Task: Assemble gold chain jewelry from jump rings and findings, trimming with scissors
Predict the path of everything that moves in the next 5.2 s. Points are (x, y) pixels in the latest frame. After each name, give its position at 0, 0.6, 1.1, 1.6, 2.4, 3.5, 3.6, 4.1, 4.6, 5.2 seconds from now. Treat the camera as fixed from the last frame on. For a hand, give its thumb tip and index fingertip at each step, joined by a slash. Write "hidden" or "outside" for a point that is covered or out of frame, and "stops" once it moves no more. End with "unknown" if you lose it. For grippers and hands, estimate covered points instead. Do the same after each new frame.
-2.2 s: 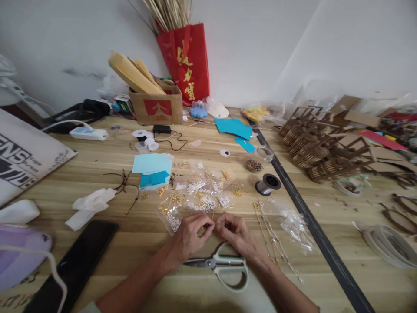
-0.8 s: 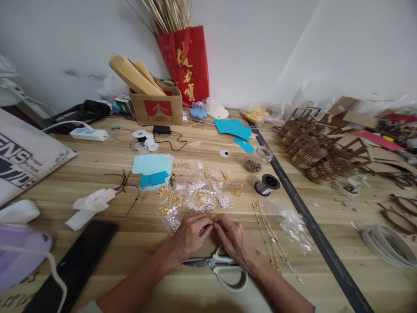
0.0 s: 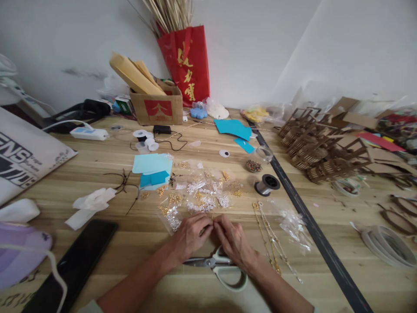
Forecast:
small gold clasp on thin beading wire: (213, 223) (213, 223) (214, 224) (215, 222) (214, 223) (212, 224) (213, 225) (218, 229) (220, 236) (219, 229)
left hand: (212, 224)/(214, 229) (212, 224)/(213, 229) (212, 224)/(214, 230) (214, 225)/(215, 229) (214, 224)/(213, 231) (210, 228)/(210, 236) (211, 228)/(212, 235) (216, 229)/(216, 234) (216, 235)/(216, 238) (215, 231)/(216, 231)
right hand: (216, 226)/(211, 230) (216, 226)/(212, 231) (216, 222)/(215, 228) (218, 218)/(219, 225) (216, 220)/(215, 226) (216, 230)/(214, 235) (216, 229)/(215, 235) (239, 207)/(237, 215) (269, 193)/(269, 200) (270, 193)/(269, 201)

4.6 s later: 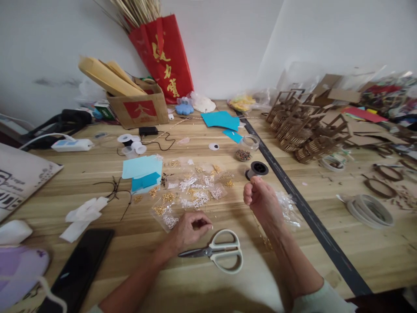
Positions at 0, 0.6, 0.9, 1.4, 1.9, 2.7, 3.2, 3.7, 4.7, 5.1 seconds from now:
small gold clasp on thin beading wire: (212, 227) (210, 220) (208, 220) (209, 225) (209, 221) (205, 215) (203, 213) (205, 218) stops
left hand: (210, 226)/(211, 229) (208, 222)/(210, 222) (207, 222)/(211, 222) (207, 222)/(208, 225) (208, 226)/(207, 224) (207, 219)/(203, 217) (204, 216)/(202, 213) (203, 221)/(205, 222) stops
right hand: (253, 179)/(254, 187) (254, 180)/(254, 187) (252, 179)/(253, 186) (250, 179)/(251, 185) (247, 180)/(248, 187) (235, 185)/(235, 193) (235, 188)/(232, 185) (235, 187)/(233, 189) (234, 190)/(230, 192) (234, 191)/(231, 194)

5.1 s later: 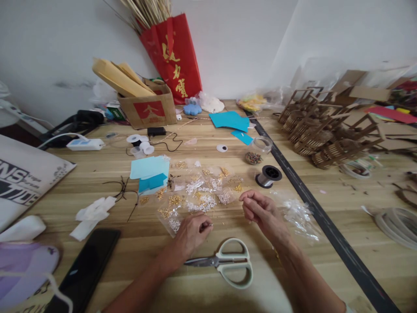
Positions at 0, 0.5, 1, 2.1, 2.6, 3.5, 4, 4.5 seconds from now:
small gold clasp on thin beading wire: (212, 224) (211, 221) (204, 224) (215, 222) (215, 223) (216, 224) (218, 226) (220, 228)
left hand: (208, 227)/(211, 230) (211, 224)/(211, 223) (209, 215)/(205, 214) (214, 222)/(215, 224) (216, 223)/(217, 227) (214, 228)/(220, 231) (214, 231)/(222, 231) (216, 232)/(221, 233)
right hand: (245, 199)/(242, 201) (248, 198)/(245, 201) (239, 203)/(236, 206) (217, 222)/(219, 231) (217, 222)/(218, 221) (220, 223)/(213, 221) (218, 222)/(216, 227) (217, 222)/(220, 229)

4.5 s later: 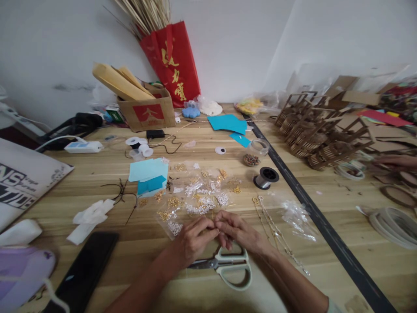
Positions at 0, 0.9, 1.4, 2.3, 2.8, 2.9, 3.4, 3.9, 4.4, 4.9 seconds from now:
small gold clasp on thin beading wire: (218, 230) (221, 235) (221, 237) (219, 235) (222, 241) (222, 242) (222, 243) (221, 242) stops
right hand: (216, 223)/(218, 230) (216, 226)/(219, 234) (217, 220)/(221, 230) (236, 199)/(234, 204) (231, 201)/(234, 208) (230, 202)/(233, 208) (229, 207)/(228, 207) (224, 228)/(226, 226) (225, 243)/(225, 241) (220, 246)/(221, 246)

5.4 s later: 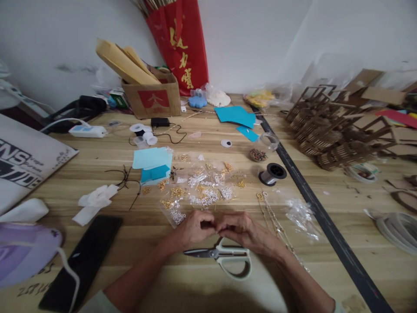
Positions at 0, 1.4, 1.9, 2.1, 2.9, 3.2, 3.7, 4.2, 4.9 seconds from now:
small gold clasp on thin beading wire: (217, 230) (220, 225) (220, 222) (221, 223) (219, 227) (217, 230) (217, 232) (222, 224) (219, 218)
left hand: (215, 229)/(216, 235) (218, 224)/(216, 228) (214, 220)/(213, 224) (213, 219)/(210, 223) (205, 206)/(205, 210) (201, 201)/(199, 205) (194, 196)/(191, 199) (195, 190)/(192, 185) (222, 218)/(217, 221)
right hand: (219, 234)/(216, 237) (222, 225)/(223, 227) (222, 221)/(225, 223) (222, 220)/(225, 222) (221, 228)/(221, 229) (219, 231)/(218, 231) (221, 233)/(218, 234) (222, 222)/(223, 225) (219, 215)/(220, 219)

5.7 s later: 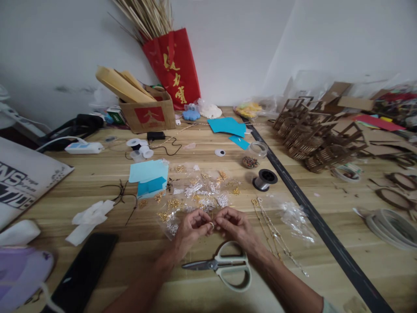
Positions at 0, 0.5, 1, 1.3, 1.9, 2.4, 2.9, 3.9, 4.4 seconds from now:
small gold clasp on thin beading wire: (212, 225) (213, 228) (210, 228) (202, 230) (207, 221) (212, 223) stops
left hand: (216, 225)/(211, 224) (215, 226)/(211, 228) (209, 221)/(207, 224) (208, 221)/(207, 219) (206, 221)/(207, 222) (212, 225)/(212, 223) stops
right hand: (217, 219)/(217, 223) (217, 220)/(218, 225) (221, 215)/(222, 223) (229, 208)/(228, 211) (228, 216)/(224, 205) (216, 223)/(211, 227) (213, 226)/(212, 227) (213, 225)/(212, 227) (213, 226)/(212, 230)

